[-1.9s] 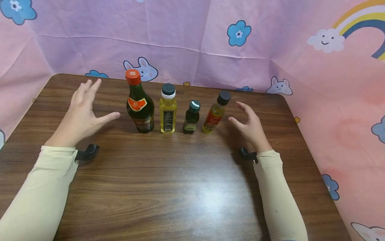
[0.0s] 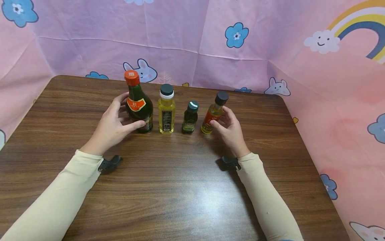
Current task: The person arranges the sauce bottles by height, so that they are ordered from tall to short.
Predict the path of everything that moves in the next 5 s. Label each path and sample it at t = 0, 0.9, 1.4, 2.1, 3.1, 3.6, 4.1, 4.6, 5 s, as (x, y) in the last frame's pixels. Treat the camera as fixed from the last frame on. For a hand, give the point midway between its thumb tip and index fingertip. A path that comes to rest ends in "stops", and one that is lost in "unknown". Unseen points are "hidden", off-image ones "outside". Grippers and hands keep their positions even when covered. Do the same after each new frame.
large green bottle with red cap: (139, 107) (139, 107) (139, 107) (135, 92) (138, 86) stops
left hand: (131, 107) (132, 109) (133, 108) (130, 95) (133, 86) stops

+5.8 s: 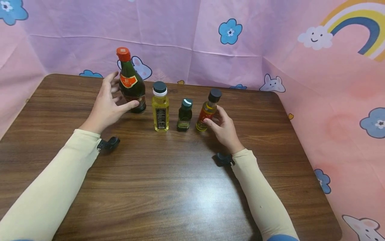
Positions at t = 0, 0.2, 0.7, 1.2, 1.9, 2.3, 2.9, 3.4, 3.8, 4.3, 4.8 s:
yellow oil bottle with black label: (161, 108) (161, 108) (161, 108) (161, 108) (161, 108) (161, 108) (160, 108) (165, 97) (167, 94) stops
left hand: (122, 86) (120, 89) (138, 103) (153, 106) (152, 104) (152, 104) (152, 104) (157, 93) (160, 89) (157, 87) (156, 86)

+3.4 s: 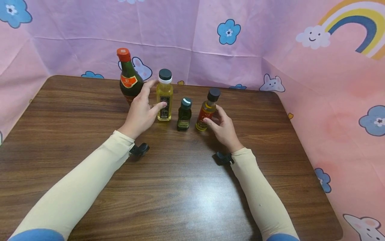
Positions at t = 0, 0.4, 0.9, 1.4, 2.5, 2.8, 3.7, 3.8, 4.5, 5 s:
oil bottle with red label and black cap: (207, 110) (207, 110) (207, 110) (207, 110) (207, 110) (207, 110) (202, 95) (199, 93) (190, 91) (189, 91)
right hand: (200, 112) (200, 112) (200, 112) (200, 112) (204, 107) (202, 105) (197, 90) (193, 89) (184, 88) (183, 89)

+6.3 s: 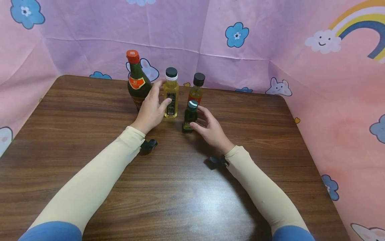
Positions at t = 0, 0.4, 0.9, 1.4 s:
small dark green bottle: (190, 117) (190, 117) (190, 118) (206, 114)
right hand: (186, 114) (184, 114) (185, 114) (202, 110)

